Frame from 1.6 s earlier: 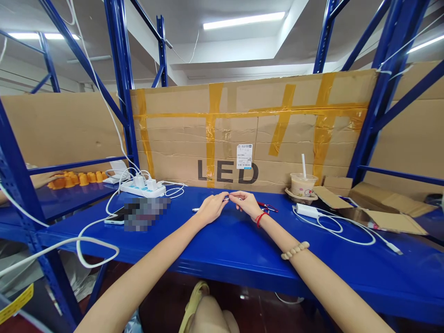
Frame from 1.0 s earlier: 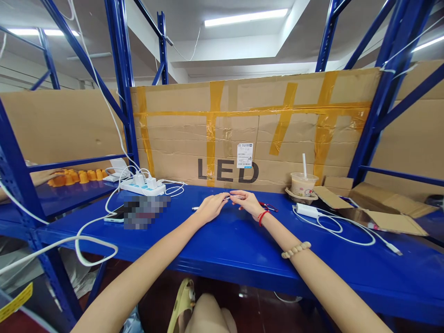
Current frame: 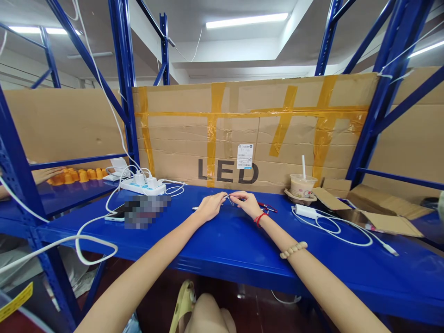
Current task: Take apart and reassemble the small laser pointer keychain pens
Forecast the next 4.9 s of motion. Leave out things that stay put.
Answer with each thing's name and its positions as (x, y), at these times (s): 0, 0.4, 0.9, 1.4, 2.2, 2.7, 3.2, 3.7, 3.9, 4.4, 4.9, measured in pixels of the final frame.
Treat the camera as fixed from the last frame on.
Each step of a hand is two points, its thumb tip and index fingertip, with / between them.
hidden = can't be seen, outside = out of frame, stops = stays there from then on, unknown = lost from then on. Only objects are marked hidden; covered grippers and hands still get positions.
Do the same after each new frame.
left hand: (225, 199)/(228, 196) (229, 203)/(232, 200) (229, 206)/(232, 202) (225, 201)/(228, 199) (227, 201)/(229, 196) (225, 205)/(231, 195) (233, 207)/(231, 192) (230, 203)/(229, 201) (227, 205)/(227, 203) stops
right hand: (230, 198)/(229, 196) (231, 200)/(231, 201) (230, 202)/(229, 200) (228, 197)/(228, 195) (228, 192)/(222, 190) (222, 200)/(224, 209) (225, 198)/(237, 206) (229, 195)/(239, 204) (225, 199)/(236, 208) (235, 199)/(232, 199) (233, 210)/(230, 205)

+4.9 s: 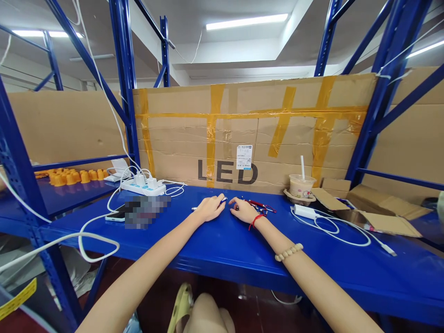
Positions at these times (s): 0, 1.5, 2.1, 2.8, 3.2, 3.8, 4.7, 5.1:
small blue laser pointer keychain pen: (225, 200) (243, 201) (242, 201) (240, 204) (235, 196) (241, 201) stops
left hand: (225, 203)/(224, 201) (243, 203)/(240, 202) (242, 201)/(238, 201) (241, 206)/(239, 204) (235, 196)/(233, 195) (243, 208)/(238, 202) (239, 206)/(241, 203) (240, 204)/(239, 203)
right hand: (232, 210)/(229, 206) (238, 209)/(238, 208) (241, 206)/(241, 205) (242, 206)/(243, 206) (245, 199)/(242, 198) (241, 196)/(242, 194) stops

